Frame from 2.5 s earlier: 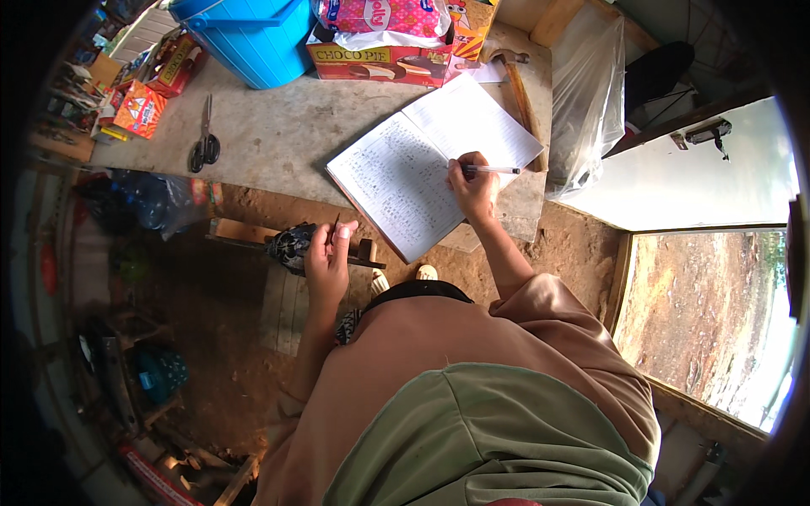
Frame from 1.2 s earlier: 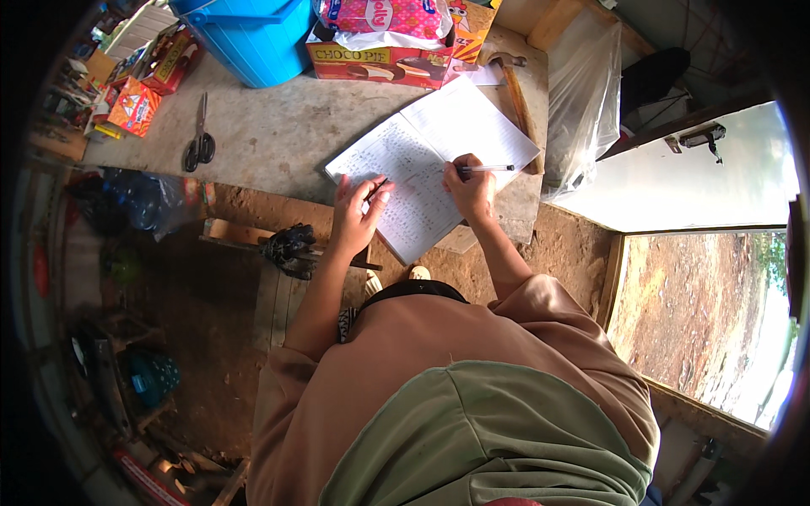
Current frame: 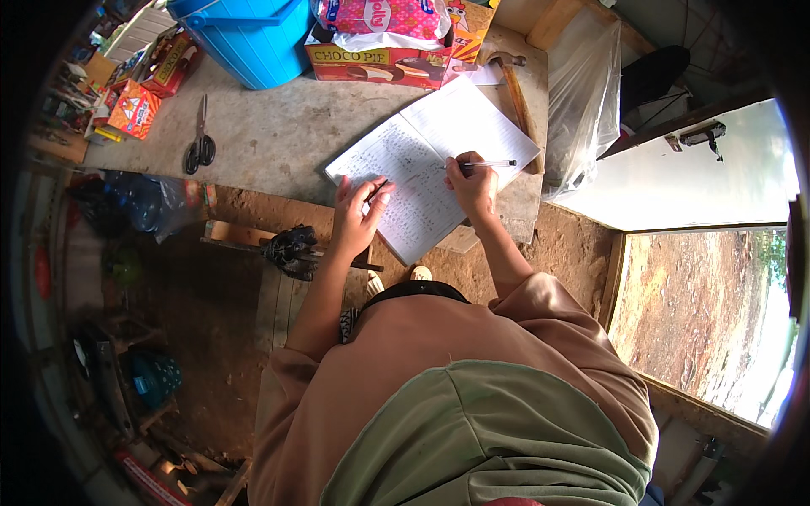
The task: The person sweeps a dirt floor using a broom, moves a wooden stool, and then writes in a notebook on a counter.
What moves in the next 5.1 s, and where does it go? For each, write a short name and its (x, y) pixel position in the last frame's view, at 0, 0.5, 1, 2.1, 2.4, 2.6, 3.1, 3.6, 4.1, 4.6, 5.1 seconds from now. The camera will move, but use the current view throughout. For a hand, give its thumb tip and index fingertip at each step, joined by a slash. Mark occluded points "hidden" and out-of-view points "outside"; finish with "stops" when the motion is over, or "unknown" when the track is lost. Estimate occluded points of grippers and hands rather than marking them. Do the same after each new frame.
paper notebook: (430, 166) (430, 166) (430, 166) (430, 166) (430, 166) (430, 166) (430, 166) (430, 166) (430, 166) (419, 154) (408, 156)
ballpoint pen: (486, 164) (488, 164) (488, 166) (512, 218) (527, 250) (534, 252) (528, 260) (522, 185) (456, 181) stops
black pen cap: (377, 190) (376, 190) (379, 190) (405, 218) (414, 234) (416, 241) (443, 264) (507, 189) (464, 188) stops
left hand: (386, 195)/(385, 192) (384, 195)/(381, 191) (386, 195)/(382, 191) (405, 217)/(400, 203) (410, 240)/(409, 225) (413, 243)/(412, 233) (440, 262)/(441, 262) (406, 271)/(405, 259) (378, 255)/(369, 243) (355, 203)/(359, 203) (347, 199)/(342, 199)
right hand: (449, 161)/(453, 167) (451, 161)/(454, 167) (450, 162)/(454, 168) (464, 212)/(467, 224) (460, 230)/(463, 224) (454, 234)/(456, 225) (452, 257)/(453, 245) (478, 178)/(479, 161) (478, 194)/(482, 173) (495, 233)/(500, 217) (434, 226)/(436, 183)

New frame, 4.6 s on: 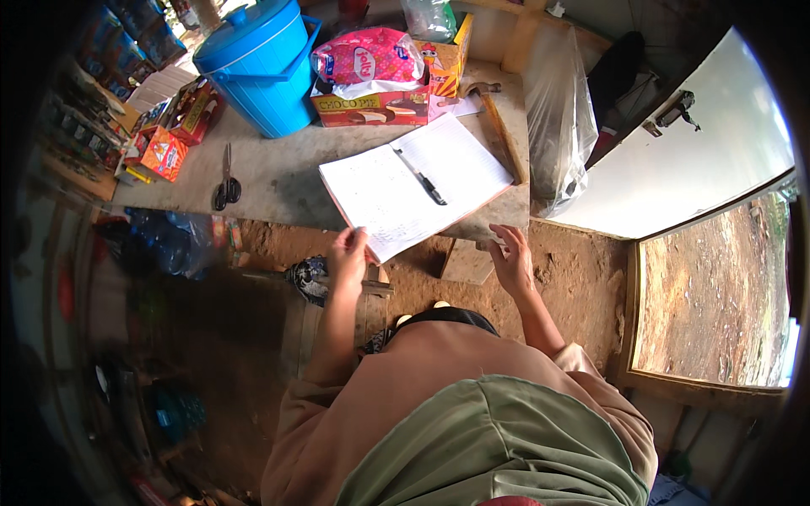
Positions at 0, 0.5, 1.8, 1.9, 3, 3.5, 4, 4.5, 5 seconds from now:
paper notebook: (415, 182) (406, 185) (441, 162) (444, 165) (438, 164) (438, 164) hidden hidden hidden
yellow-handled stick broom: hidden hidden (559, 502) (559, 502) outside (584, 486) (693, 400) (732, 356) (727, 313)
left hand: (363, 228)/(367, 229) (356, 224)/(352, 227) (462, 181)/(455, 167) (460, 180)/(454, 166) (495, 302)/(506, 271) (488, 300)/(480, 281) (609, 256)/(604, 256) (656, 249)/(650, 247) (720, 266)/(719, 263)
right hand: (491, 243)/(493, 228) (435, 243)/(432, 204) (528, 373)/(534, 368) (525, 384)/(529, 379) outside (573, 473)/(568, 480) (680, 393)/(678, 400) (744, 347)/(742, 351) (716, 304)/(711, 311)

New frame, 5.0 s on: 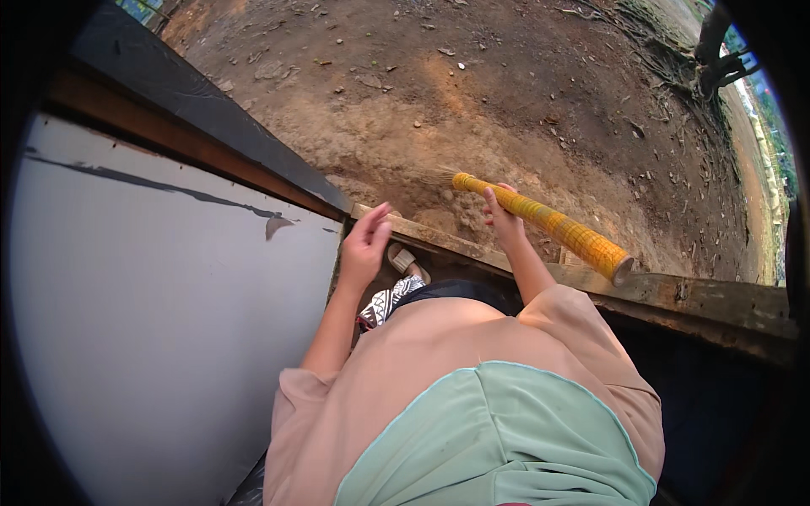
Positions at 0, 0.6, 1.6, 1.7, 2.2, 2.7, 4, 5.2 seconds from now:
yellow-handled stick broom: (519, 206) (494, 152) (499, 188) (492, 192) (580, 237) (520, 199) (508, 150) (411, 40)
left hand: (388, 224)/(385, 206) (543, 193)/(557, 176) (325, 307)/(319, 306) (326, 307)/(320, 308) (320, 287)/(316, 286) (319, 271)/(318, 271) (317, 228)/(315, 219) (133, 62)/(98, 50)
right hand: (485, 191)/(496, 186) (468, 168)/(468, 155) (509, 230)/(515, 216) (505, 237)/(511, 223) (574, 259)/(576, 263) (520, 239)/(519, 241) (513, 186)/(517, 181) (432, 67)/(435, 66)

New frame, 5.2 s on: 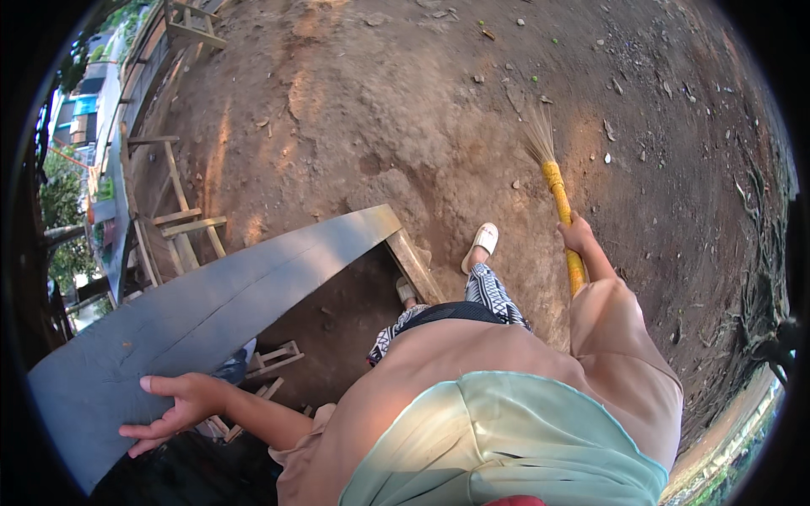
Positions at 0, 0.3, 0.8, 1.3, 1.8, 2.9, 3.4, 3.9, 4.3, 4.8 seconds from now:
yellow-handled stick broom: (559, 200) (449, 227) (491, 175) (601, 329) (490, 170) (595, 370) (571, 241) (588, 241) (492, 127) (388, 98)
left hand: (139, 374)/(119, 428) (135, 384)/(116, 427) (139, 388)/(122, 419) (139, 385)/(116, 415) (137, 385)/(114, 408) (103, 392)/(102, 448) (99, 391)/(103, 454) (115, 386)/(108, 442) (126, 410)/(123, 459) (135, 461)/(133, 484)
right hand: (554, 226)/(562, 217) (469, 247)/(474, 233) (497, 191)/(501, 185) (594, 327)/(592, 334) (496, 190)/(493, 192) (586, 368)/(580, 374) (564, 264)/(561, 261) (582, 265)/(584, 263) (510, 151)/(509, 145) (411, 105)/(407, 94)

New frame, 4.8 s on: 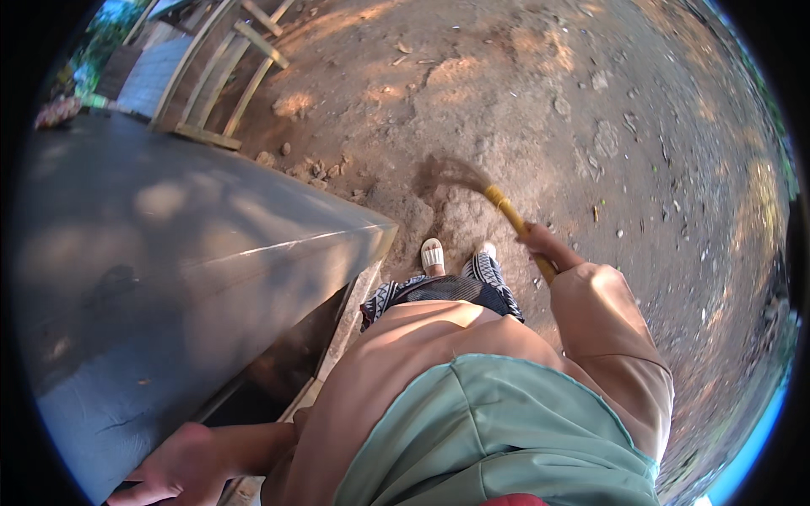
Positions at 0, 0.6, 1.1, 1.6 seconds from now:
yellow-handled stick broom: (509, 213) (484, 109) (444, 91) (466, 67)
left hand: outside/(101, 486) outside/(122, 487) (104, 434)/outside (112, 443)/(143, 505)
right hand: (514, 242)/(520, 226) (505, 127)/(503, 119) (463, 103)/(464, 101) (486, 82)/(487, 80)

